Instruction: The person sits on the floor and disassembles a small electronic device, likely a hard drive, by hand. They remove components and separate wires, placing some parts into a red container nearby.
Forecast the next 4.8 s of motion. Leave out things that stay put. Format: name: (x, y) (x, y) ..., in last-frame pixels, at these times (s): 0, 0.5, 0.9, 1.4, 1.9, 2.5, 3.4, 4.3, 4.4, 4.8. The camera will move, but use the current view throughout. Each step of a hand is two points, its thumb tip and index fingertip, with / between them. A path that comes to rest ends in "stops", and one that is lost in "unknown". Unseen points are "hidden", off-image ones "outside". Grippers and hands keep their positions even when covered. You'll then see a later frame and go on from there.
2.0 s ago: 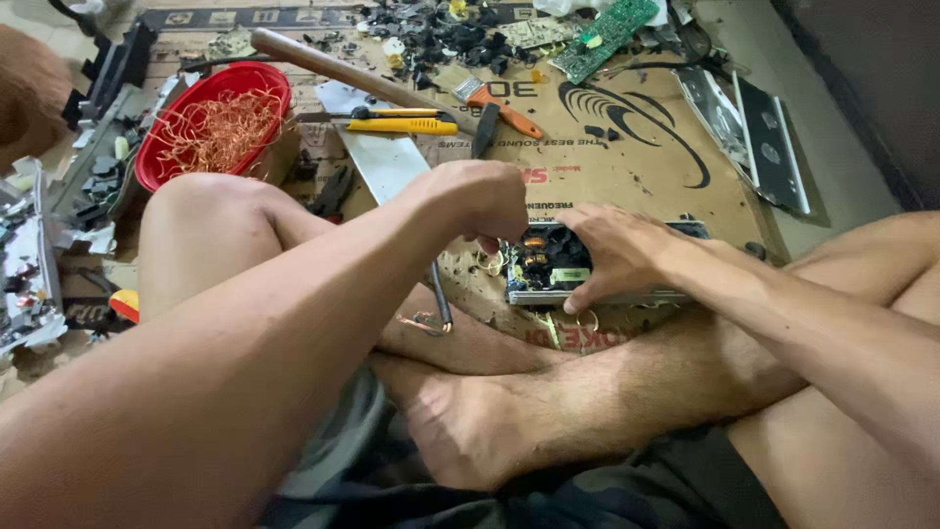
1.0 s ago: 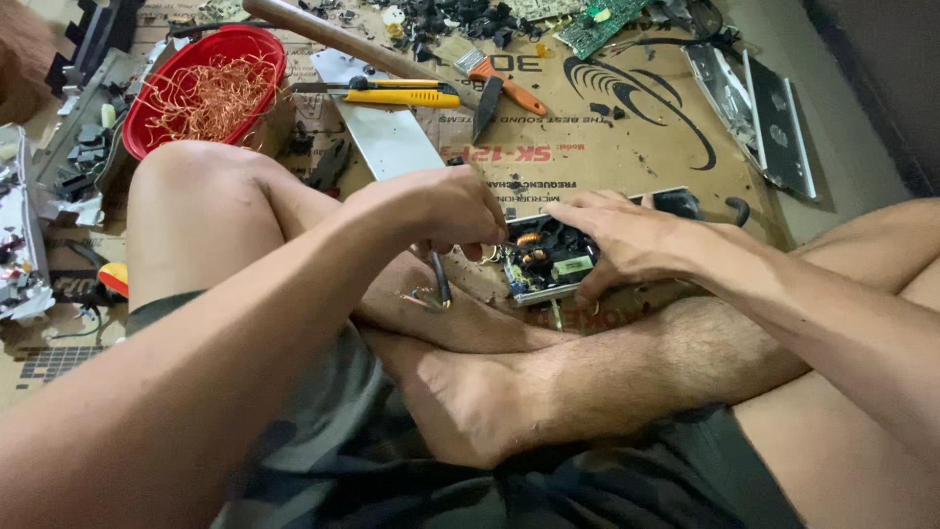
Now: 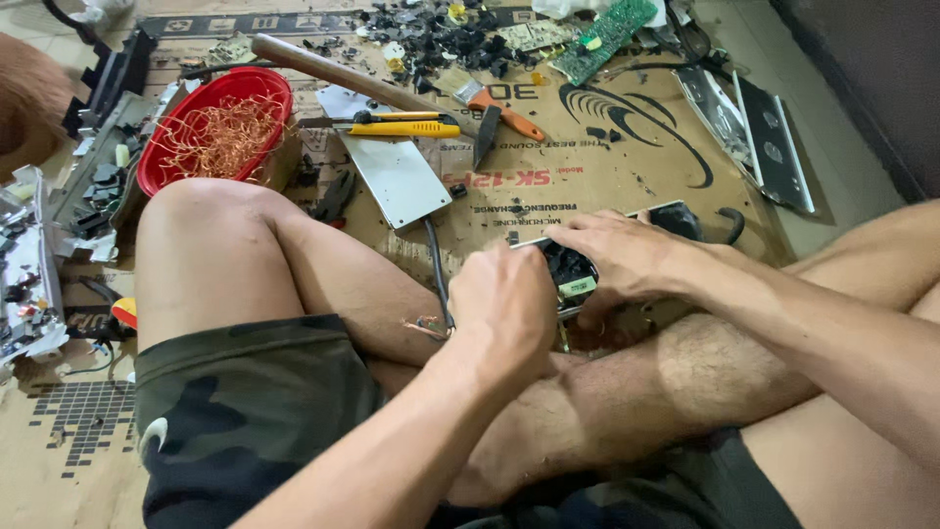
open metal power supply unit: (605, 262) (606, 263) (602, 253) (599, 252) (611, 253) (628, 241) (610, 251) (616, 214) stops
flathead screwdriver with amber handle: hidden hidden hidden hidden hidden hidden hidden (428, 237) (421, 213) (392, 146)
silver metal cover with black cable: (394, 170) (394, 170) (394, 170) (394, 170) (394, 170) (394, 170) (394, 170) (394, 170) (394, 170) (386, 153)
left hand: (524, 278)/(517, 287) (536, 224)/(533, 250) (534, 289)/(533, 304) (537, 312)/(526, 297) (532, 233)/(525, 244) (535, 232)/(529, 252) (520, 231)/(515, 238) (433, 256)/(411, 252) (416, 231)/(408, 233) (457, 163)/(374, 175)
right hand: (575, 338)/(539, 236) (576, 328)/(544, 242) (580, 321)/(549, 238) (590, 312)/(544, 238) (561, 303)/(558, 213) (544, 281)/(562, 221) (547, 300)/(563, 208) (545, 232)/(550, 172) (538, 237)/(541, 198) (542, 220)/(539, 201)

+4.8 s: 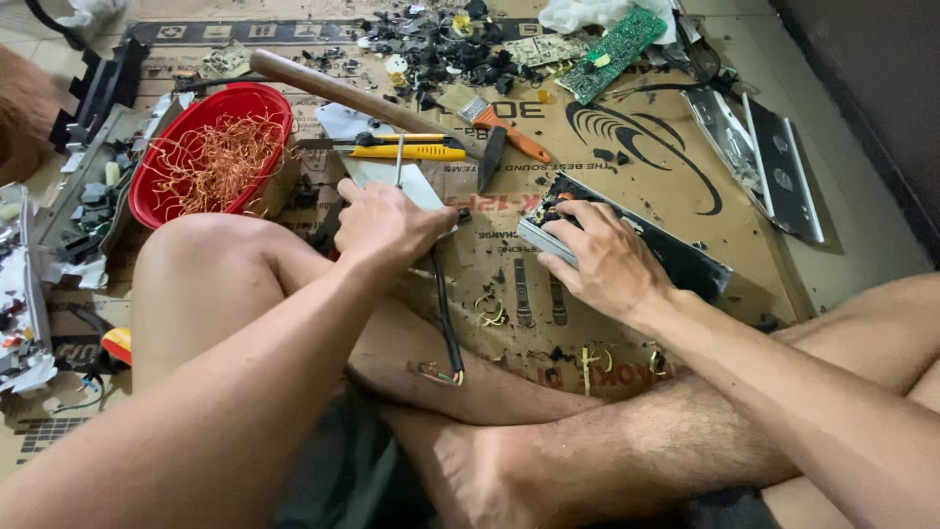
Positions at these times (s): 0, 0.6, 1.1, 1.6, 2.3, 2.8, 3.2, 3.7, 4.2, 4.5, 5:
open metal power supply unit: (624, 242) (622, 245) (624, 239) (623, 240) (598, 264) (598, 268) (599, 272) (597, 272) (596, 275) stops
flathead screwdriver with amber handle: (398, 179) (382, 169) (440, 141) (425, 148) (366, 128) (396, 174) (425, 218) (469, 286) hidden hidden hidden
hammer with wooden handle: (382, 107) (382, 107) (391, 103) (347, 131) (319, 143) (327, 201) stops
yellow utility knife: (407, 147) (407, 147) (440, 159) hidden hidden (326, 139) stops
silver metal cover with black cable: (391, 184) (324, 163) (313, 151) stops
left hand: (465, 200)/(379, 207) (366, 178)/(356, 179) (421, 163)/(428, 148) (418, 158)/(408, 144) (353, 151)/(336, 156) (472, 256)/(461, 250) (488, 282)/(482, 287) (438, 299)/(444, 302) (444, 252)/(424, 259) (482, 255)/(456, 253) (510, 290)/(512, 293)
right hand: (549, 253)/(546, 232) (541, 238)/(549, 237) (548, 257)/(600, 187) (544, 256)/(601, 189) (523, 305)/(549, 209) (574, 264)/(562, 216) (529, 271)/(559, 221) (526, 272)/(552, 216) (531, 306)/(555, 229) (520, 315)/(554, 229) (520, 313)/(558, 234)

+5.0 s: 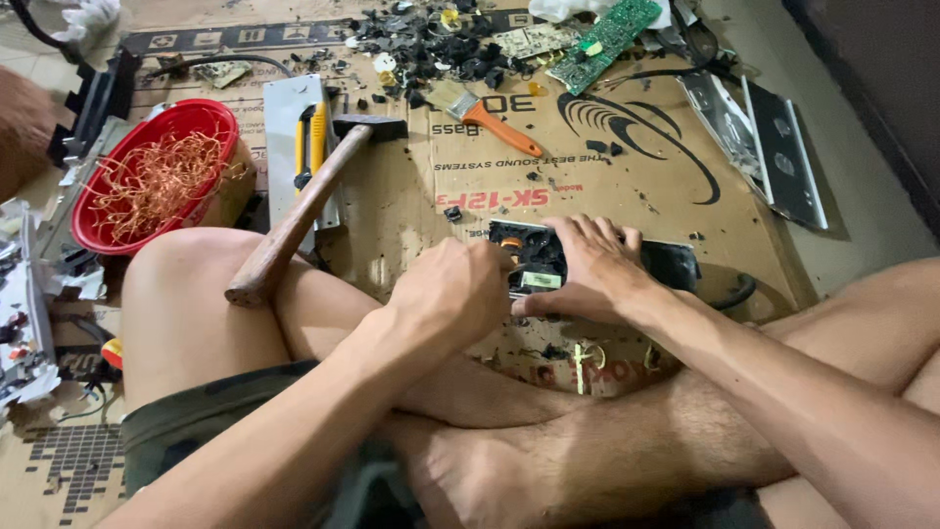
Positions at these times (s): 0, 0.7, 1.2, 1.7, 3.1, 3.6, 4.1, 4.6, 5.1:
left hand: (495, 287)/(499, 289) (528, 302)/(520, 285) (542, 281)/(530, 269) (527, 292)/(523, 291) (503, 275)/(512, 269) (506, 282)/(516, 275) (505, 281)/(513, 271) (504, 288)/(518, 291) (495, 283)/(506, 290)
right hand: (509, 309)/(549, 227) (532, 296)/(551, 221) (527, 293)/(558, 218) (532, 283)/(559, 217) (525, 257)/(524, 229) (536, 229)/(542, 224) (524, 239)/(552, 220) (523, 310)/(520, 230) (525, 266)/(527, 249)

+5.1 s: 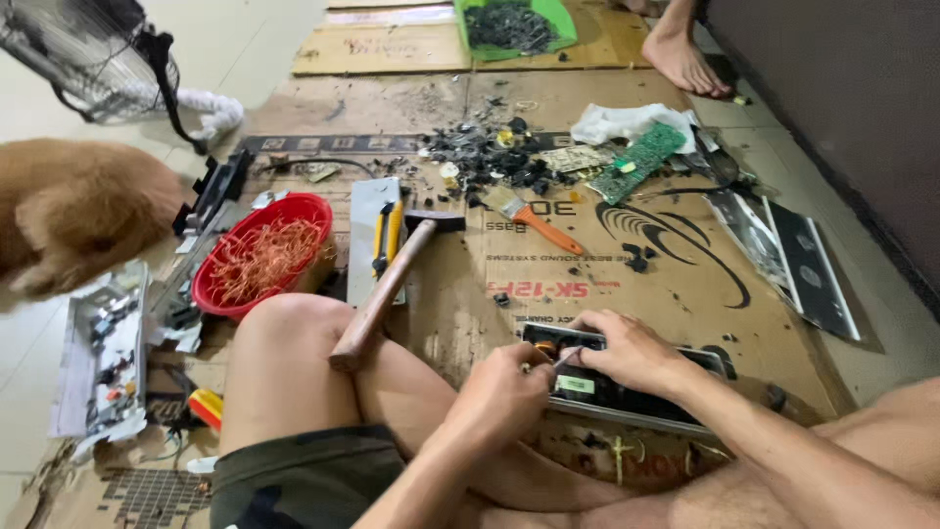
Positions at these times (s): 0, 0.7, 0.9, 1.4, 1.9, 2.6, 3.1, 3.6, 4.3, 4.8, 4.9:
flathead screwdriver with amber handle: (554, 366) (550, 361) (549, 360) (547, 357) (533, 352) hidden hidden hidden hidden hidden hidden
left hand: (547, 367)/(554, 374) (545, 367)/(538, 352) (552, 354)/(538, 333) (539, 347)/(551, 346) (530, 345)/(527, 352) (559, 362)/(555, 383) (565, 366)/(564, 367) (551, 344)/(553, 352) (547, 344)/(546, 336) (521, 333)/(509, 341) (518, 341)/(508, 352)
right hand: (568, 354)/(569, 338) (557, 388)/(574, 328) (557, 388)/(574, 330) (560, 393)/(577, 331) (559, 394)/(579, 336) (570, 393)/(591, 339) (573, 375)/(596, 328) (565, 374)/(592, 329) (555, 380)/(591, 319) (554, 417)/(580, 335) (554, 415)/(579, 335)

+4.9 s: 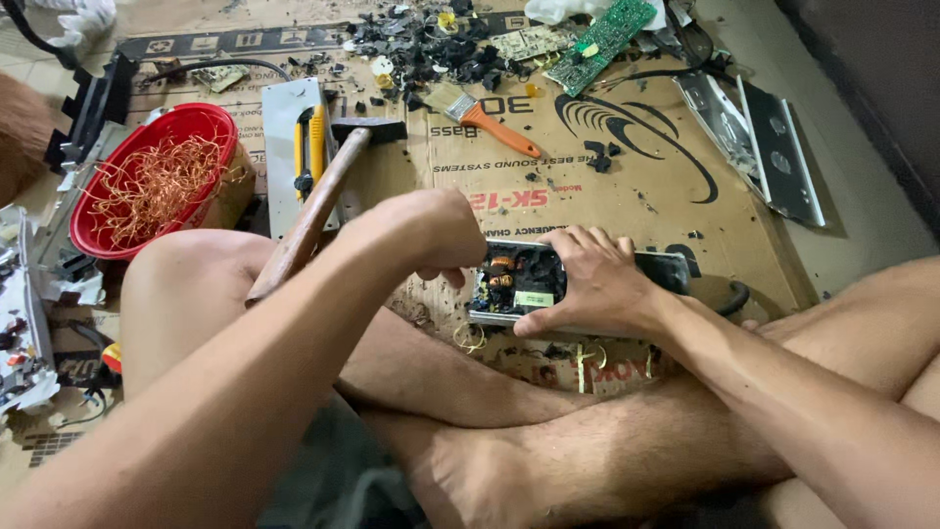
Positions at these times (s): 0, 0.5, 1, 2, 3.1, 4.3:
flathead screwdriver with amber handle: hidden (488, 286) (496, 271) (483, 268) hidden (488, 273)
left hand: (472, 258)/(463, 271) (482, 292)/(497, 292) (488, 287)/(497, 283) (465, 282)/(480, 297) (483, 277)/(477, 282) (476, 286)/(486, 286)

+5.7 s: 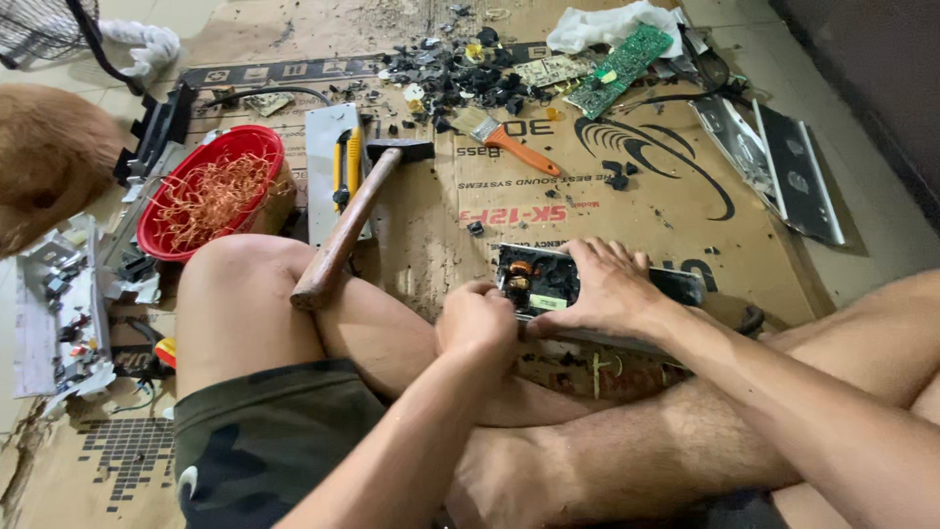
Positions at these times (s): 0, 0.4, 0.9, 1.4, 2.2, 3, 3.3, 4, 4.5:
open metal power supply unit: (595, 297) (592, 295) (597, 295) (605, 285) (623, 268) (625, 276) (623, 275) (620, 288) (620, 288)
flathead screwdriver with amber handle: hidden hidden hidden hidden (458, 276) (471, 277) (470, 277) (449, 165) (449, 165)
left hand: (495, 297)/(503, 296) (481, 295)/(494, 301) (484, 306)/(489, 304) (477, 293)/(483, 283) (451, 221)/(445, 236) (458, 288)/(459, 291) (451, 298)/(445, 305) (452, 281)/(445, 285) (455, 286)/(454, 291)
right hand: (525, 328)/(562, 251) (525, 330)/(563, 252) (526, 323)/(561, 253) (536, 291)/(587, 234) (531, 288)/(543, 238) (529, 279)/(542, 240) (534, 286)/(542, 240) (438, 308)/(421, 324) (448, 256)/(445, 282)

